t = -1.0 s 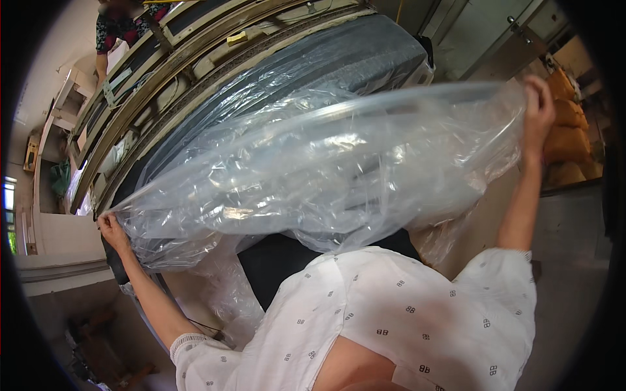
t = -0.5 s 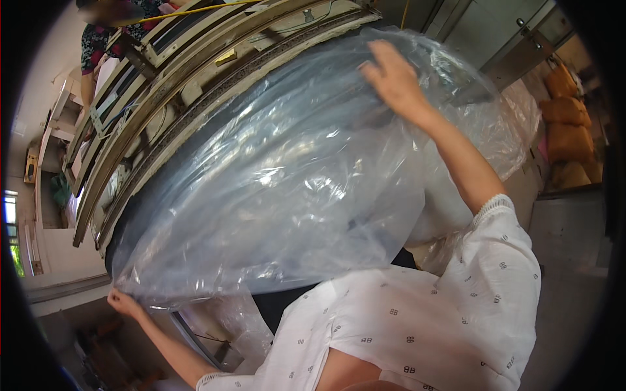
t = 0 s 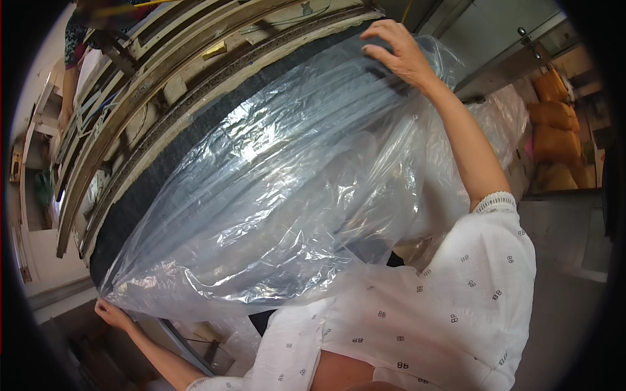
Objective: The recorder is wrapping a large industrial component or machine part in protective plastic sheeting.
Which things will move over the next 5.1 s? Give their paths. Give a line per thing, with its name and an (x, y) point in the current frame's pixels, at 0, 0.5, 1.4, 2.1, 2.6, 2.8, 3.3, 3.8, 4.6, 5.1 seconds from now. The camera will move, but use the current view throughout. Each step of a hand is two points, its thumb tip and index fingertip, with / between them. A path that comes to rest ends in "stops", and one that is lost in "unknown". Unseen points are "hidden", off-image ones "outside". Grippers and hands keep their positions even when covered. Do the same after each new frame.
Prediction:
large clear plastic sheet: (284, 191) (269, 190) (220, 195) (232, 191) (228, 192) (233, 178) (273, 181) (310, 157) (292, 182) (290, 199)
left hand: (99, 300)/(100, 302) (91, 317)/(89, 313) (70, 304)/(71, 295) (87, 235)/(86, 239) (81, 257)/(83, 255) (87, 244)/(89, 245) (89, 288)/(80, 286) (170, 189)/(164, 191) (146, 297)/(143, 297) (165, 301)/(163, 303)
right hand: (371, 56)/(371, 37) (326, 61)/(331, 57) outside (360, 9)/(365, 7) (369, 3)/(376, 6) outside/(366, 7) (365, 102)/(365, 91) (409, 85)/(429, 69) (360, 53)/(364, 51) (349, 51)/(354, 50)

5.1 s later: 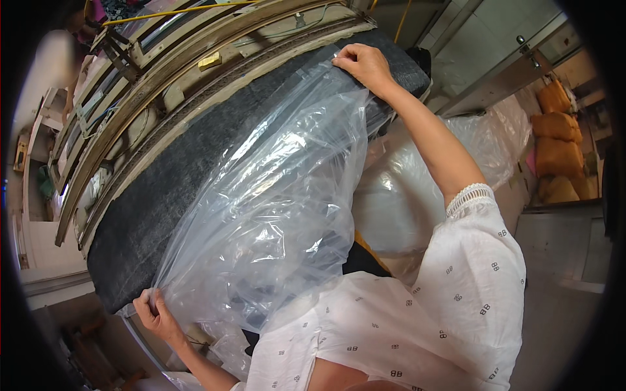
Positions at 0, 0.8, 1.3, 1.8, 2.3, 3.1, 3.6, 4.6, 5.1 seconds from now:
large clear plastic sheet: (274, 205) (238, 197) (236, 182) (240, 188) (220, 199) (204, 332) (236, 358) (235, 372) (235, 372)
left hand: (155, 295)/(153, 297) (101, 283)/(104, 277) (100, 198)/(101, 196) (100, 207)/(102, 217) (93, 237)/(97, 237) outside outside (143, 267)/(129, 265) outside
right hand: (339, 62)/(344, 62) (328, 6)/(326, 10) (314, 30)/(320, 29) (327, 23)/(340, 24) (349, 25)/(350, 29) (367, 13)/(362, 16) (351, 34)/(350, 34) (338, 70)/(339, 52) (337, 73)/(336, 53)

